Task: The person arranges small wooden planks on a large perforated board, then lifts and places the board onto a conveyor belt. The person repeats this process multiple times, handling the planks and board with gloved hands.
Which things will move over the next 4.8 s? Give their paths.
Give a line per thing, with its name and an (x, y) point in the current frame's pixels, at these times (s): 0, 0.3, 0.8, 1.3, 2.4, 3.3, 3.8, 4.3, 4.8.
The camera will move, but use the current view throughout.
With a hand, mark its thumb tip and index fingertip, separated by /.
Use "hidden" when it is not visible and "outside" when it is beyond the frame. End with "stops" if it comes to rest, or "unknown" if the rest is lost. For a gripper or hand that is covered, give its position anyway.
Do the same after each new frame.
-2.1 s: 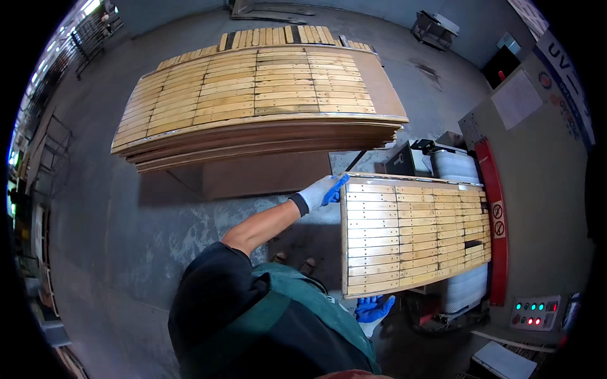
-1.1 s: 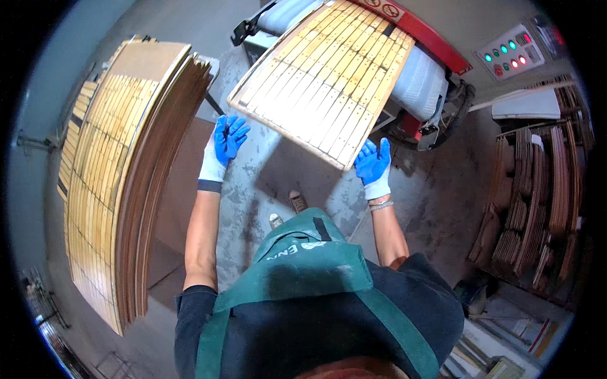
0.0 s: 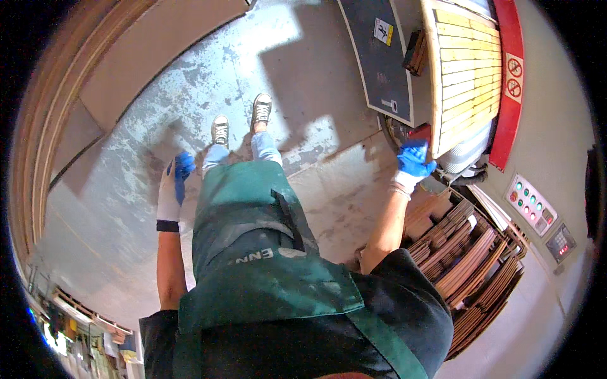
large board of wooden planks: (80, 59) (80, 59) (80, 59) (80, 59) (80, 59) (80, 59) (80, 59) (80, 59) (71, 80)
small wooden plank: hidden hidden (414, 69) (408, 106) hidden hidden hidden hidden hidden
left hand: (177, 166)/(183, 159) (199, 167)/(206, 165) (206, 177)/(208, 172) (214, 159)/(211, 155) unknown
right hand: (436, 160)/(426, 141) (415, 102)/(408, 99) (407, 85)/(416, 85) (396, 116)/(391, 111) unknown

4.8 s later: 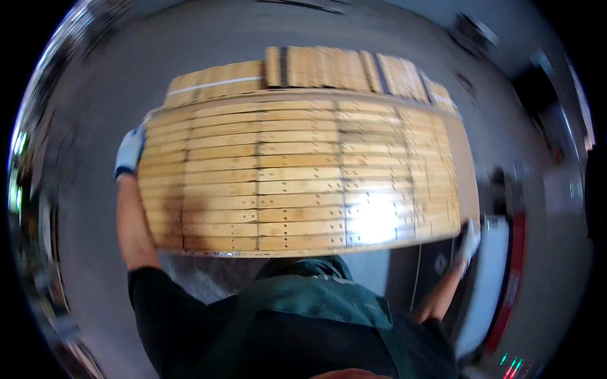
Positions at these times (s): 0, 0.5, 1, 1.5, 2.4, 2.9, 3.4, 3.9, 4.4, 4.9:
large board of wooden planks: (303, 175) (312, 186) (320, 172) (320, 169) (330, 176) (317, 167) (317, 179) (312, 184) stops
left hand: (143, 123)/(142, 130) (141, 123)/(142, 132) (145, 117)/(142, 114) (132, 111)/(140, 117) (152, 107)/(157, 113) (155, 109)/(155, 116) (163, 114)/(163, 124) (172, 118)/(178, 129) (181, 111)/(194, 121) (190, 112)/(204, 120)
right hand: (468, 220)/(463, 224) (464, 228)/(460, 231) (446, 232)/(442, 219) (438, 236)/(432, 222) (444, 235)/(442, 223) (439, 233)/(436, 218) (312, 256)/(305, 240) (264, 267)/(256, 244) (221, 249)/(213, 240) (225, 261)/(230, 248)

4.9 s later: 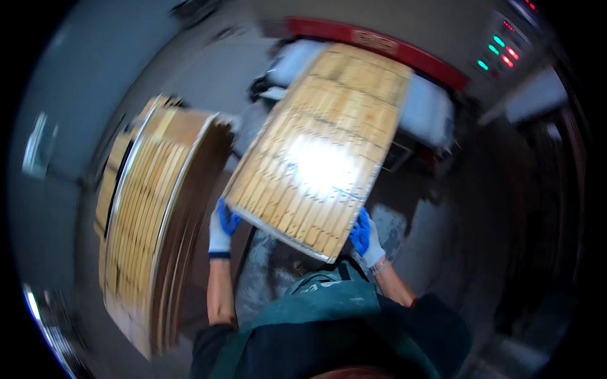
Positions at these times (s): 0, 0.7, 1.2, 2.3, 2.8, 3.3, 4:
large board of wooden planks: (324, 147) (332, 139) (341, 136) (355, 117) (362, 109) stops
left hand: (220, 198)/(231, 194) (235, 203)/(247, 204) (230, 267)/(241, 263) (150, 290)/(148, 277) (150, 291)/(147, 279) (142, 314)/(137, 306) (142, 314)/(136, 308)
right hand: (362, 211)/(352, 206) (371, 217)/(354, 210) (380, 213)/(359, 211) (401, 189)/(382, 188) (367, 189)/(370, 189) (340, 163)/(349, 142) (352, 156)/(350, 139)

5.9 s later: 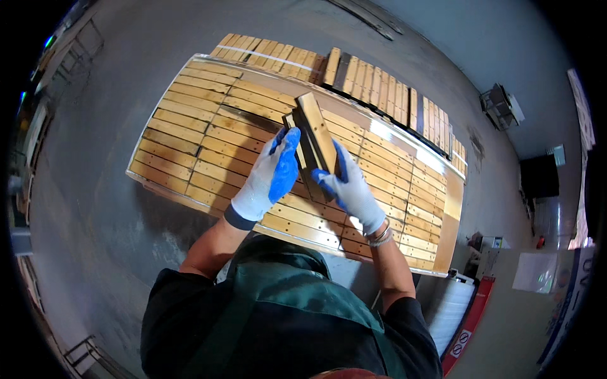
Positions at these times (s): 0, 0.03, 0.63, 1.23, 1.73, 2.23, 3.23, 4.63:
bunch of small wooden planks: (314, 137) (311, 133) (272, 74) (347, 99) (387, 106) (388, 138) (431, 148) hidden
small wooden plank: (296, 144) (291, 141) (250, 146) (245, 131) (258, 129) (297, 127) (403, 121) hidden
left hand: (298, 154)/(299, 129) (293, 151)/(293, 127) (225, 125)/(251, 116) (224, 103)/(250, 100) (242, 93)/(261, 96) (289, 90)/(302, 94) (403, 103)/(408, 107) (330, 110)/(324, 84)
right hand: (316, 169)/(325, 138) (315, 164)/(319, 140) (291, 91)/(291, 70) (360, 118)/(360, 98) (394, 133)/(399, 116) (406, 156)/(410, 145) (398, 156)/(410, 130) (455, 184)/(459, 176)

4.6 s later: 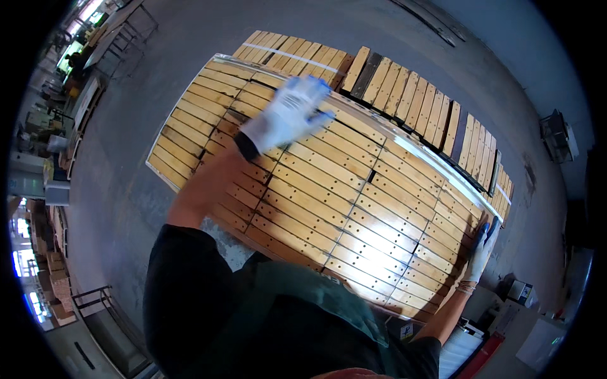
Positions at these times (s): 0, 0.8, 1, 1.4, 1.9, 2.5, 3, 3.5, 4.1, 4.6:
large board of wooden planks: (322, 185) (322, 185) (322, 185) (337, 191) (332, 182) (336, 185) (328, 206) (347, 196) (341, 189) (347, 204)
left hand: (331, 118)/(329, 89) (237, 81)/(232, 63) (232, 74)/(230, 55) (185, 67)/(183, 72) (214, 55)/(209, 67) (211, 58)/(210, 66) (219, 64)/(222, 70) (241, 61)/(242, 66) (235, 64)/(237, 64) (241, 68)/(246, 80)
right hand: (484, 221)/(492, 212) (473, 215)/(484, 202) (472, 218)/(483, 207) (441, 321)/(430, 331) (444, 316)/(435, 316) (421, 318)/(426, 305) (414, 323)/(419, 309) (424, 312)/(429, 300) (401, 309)/(407, 281) (243, 215)/(253, 199)

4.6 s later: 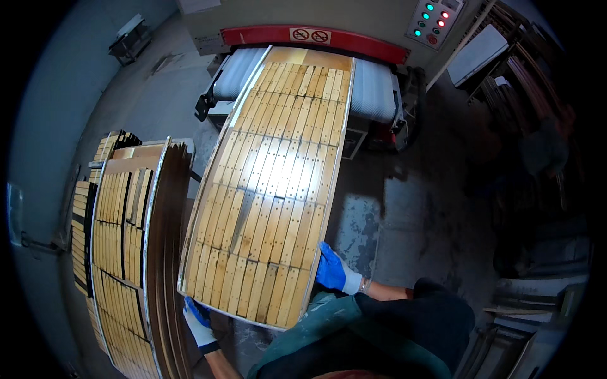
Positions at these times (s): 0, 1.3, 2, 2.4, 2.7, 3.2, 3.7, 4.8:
large board of wooden planks: (275, 185) (268, 252) (271, 247) (272, 273) (266, 273) (272, 222) (294, 209) (186, 370)
left hand: (184, 298)/(194, 293) (202, 298)/(219, 299) (199, 293)/(209, 282) (201, 296)/(215, 289) (202, 288)/(216, 283) (178, 368)/(176, 354) (113, 364)/(105, 362) (111, 354)/(100, 353)
right hand: (322, 242)/(304, 243) (332, 278)/(315, 270) (333, 282)/(313, 274) (343, 278)/(319, 268) (347, 273)/(319, 274) (350, 255)/(330, 249) (364, 251)/(346, 244) (107, 341)/(94, 331)

